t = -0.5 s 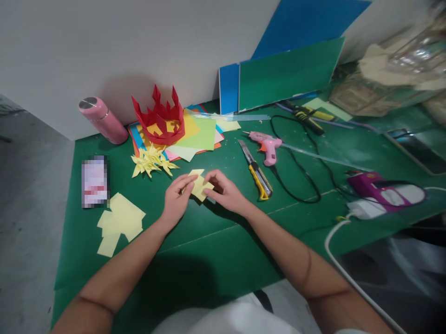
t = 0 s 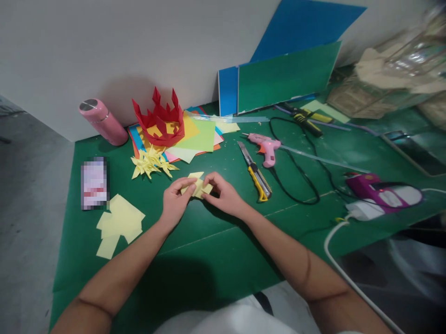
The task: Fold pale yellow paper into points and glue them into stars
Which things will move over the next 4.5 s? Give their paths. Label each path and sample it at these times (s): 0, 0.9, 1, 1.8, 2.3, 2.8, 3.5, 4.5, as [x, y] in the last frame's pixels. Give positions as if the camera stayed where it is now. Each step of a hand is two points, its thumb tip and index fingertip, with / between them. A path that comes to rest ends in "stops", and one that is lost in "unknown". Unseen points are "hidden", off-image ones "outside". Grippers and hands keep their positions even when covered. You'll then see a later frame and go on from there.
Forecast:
pale yellow folded paper: [199, 186] [203, 193] [203, 193] [203, 193] [203, 192] [203, 195] [201, 191] [193, 182]
left hand: [196, 185]/[195, 180] [202, 190]/[201, 183] [202, 190]/[201, 183] [202, 190]/[202, 185] [201, 190]/[203, 185] [201, 192]/[207, 189] [204, 193]/[198, 180] [193, 181]/[184, 175]
right hand: [202, 195]/[206, 187] [205, 184]/[208, 184] [205, 184]/[207, 184] [207, 186]/[207, 187] [206, 186]/[207, 188] [205, 194]/[210, 181] [209, 189]/[212, 178] [204, 189]/[201, 190]

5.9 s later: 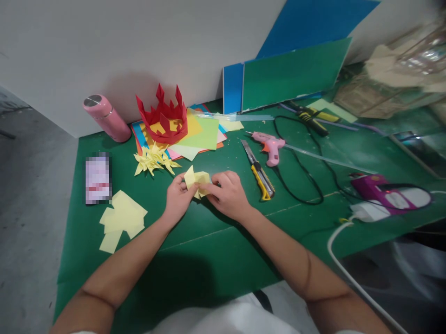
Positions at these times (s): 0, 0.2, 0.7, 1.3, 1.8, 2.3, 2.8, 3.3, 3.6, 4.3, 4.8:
pale yellow folded paper: [197, 181] [197, 181] [197, 182] [199, 182] [199, 189] [202, 191] [205, 186] [205, 182] [202, 181] [203, 183] [203, 186]
left hand: [201, 182]/[193, 174] [201, 182]/[192, 174] [201, 181]/[192, 172] [206, 188]/[198, 177] [201, 182]/[196, 182] [201, 182]/[197, 182] [196, 180]/[197, 178] [198, 181]/[196, 176] [190, 178]/[193, 177] [193, 179]/[194, 177] [191, 188]/[199, 193]
right hand: [207, 188]/[201, 187] [204, 188]/[204, 190] [216, 184]/[210, 174] [205, 184]/[212, 193] [204, 188]/[213, 196] [204, 187]/[210, 194] [209, 179]/[213, 187] [211, 180]/[213, 182] [213, 178]/[207, 177] [217, 178]/[206, 172] [217, 184]/[210, 191]

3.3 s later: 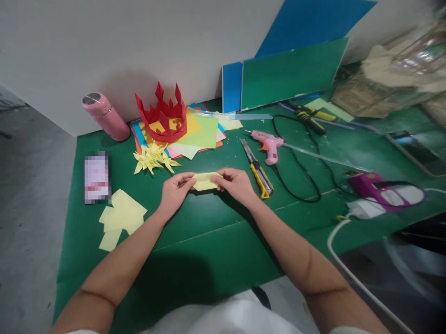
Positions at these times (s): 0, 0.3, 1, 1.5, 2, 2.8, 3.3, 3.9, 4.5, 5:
left hand: [197, 179]/[196, 174] [190, 177]/[192, 175] [192, 177]/[194, 176] [190, 187]/[198, 192] [188, 188]/[196, 189] [187, 187]/[195, 178] [195, 187]/[192, 180] [193, 185]/[197, 175] [203, 195]/[202, 192] [205, 189]/[198, 193]
right hand: [210, 178]/[213, 180] [212, 176]/[206, 176] [216, 176]/[205, 170] [216, 183]/[210, 189] [215, 181]/[210, 182] [204, 192]/[201, 188] [204, 193]/[203, 191] [203, 195]/[203, 191] [206, 195]/[207, 192] [208, 191]/[209, 193]

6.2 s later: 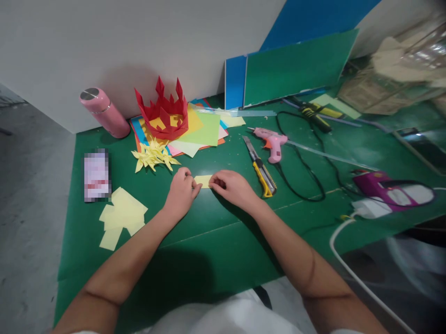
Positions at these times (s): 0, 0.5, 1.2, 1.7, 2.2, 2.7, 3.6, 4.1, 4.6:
left hand: [199, 183]/[194, 188] [199, 183]/[191, 188] [198, 183]/[199, 184] [199, 183]/[203, 185] [198, 184]/[205, 186] [206, 184]/[202, 188] [198, 182]/[203, 185] stops
right hand: [212, 184]/[212, 187] [212, 184]/[212, 187] [217, 179]/[214, 183] [213, 183]/[213, 187] [214, 183]/[214, 186] [210, 184]/[213, 185] [215, 181]/[213, 179] [210, 185]/[206, 175] [211, 180]/[208, 177]

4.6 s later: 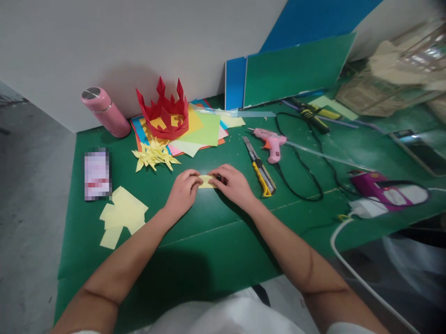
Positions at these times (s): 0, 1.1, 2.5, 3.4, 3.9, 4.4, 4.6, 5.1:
left hand: [198, 182]/[203, 184] [199, 185]/[202, 188] [200, 184]/[202, 188] [196, 183]/[195, 181] [202, 182]/[204, 183] [209, 180]/[206, 181] [208, 178]/[203, 184] [206, 177]/[202, 183]
right hand: [211, 180]/[208, 177] [213, 184]/[212, 188] [207, 188]/[207, 185] [206, 189]/[205, 182] [207, 183]/[203, 180] [209, 178]/[208, 175] [210, 180]/[206, 173] [210, 182]/[205, 178]

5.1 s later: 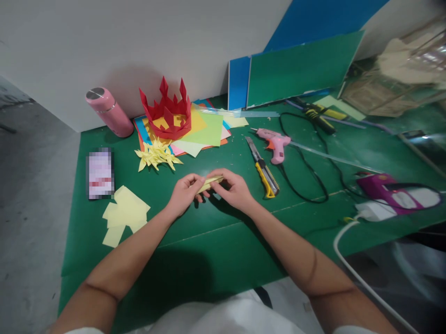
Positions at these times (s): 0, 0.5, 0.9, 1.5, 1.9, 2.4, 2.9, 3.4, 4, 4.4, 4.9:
pale yellow folded paper: [210, 183] [209, 185] [209, 186] [208, 186] [207, 190] [207, 189] [208, 188] [206, 186] [203, 179] stops
right hand: [212, 182]/[208, 178] [211, 182]/[207, 181] [211, 184]/[207, 182] [209, 184]/[208, 183] [211, 185]/[208, 182] [210, 184]/[208, 182] [210, 183]/[210, 182] [211, 182]/[211, 182] [210, 182]/[214, 180] [211, 184]/[208, 184] [210, 186]/[207, 187]

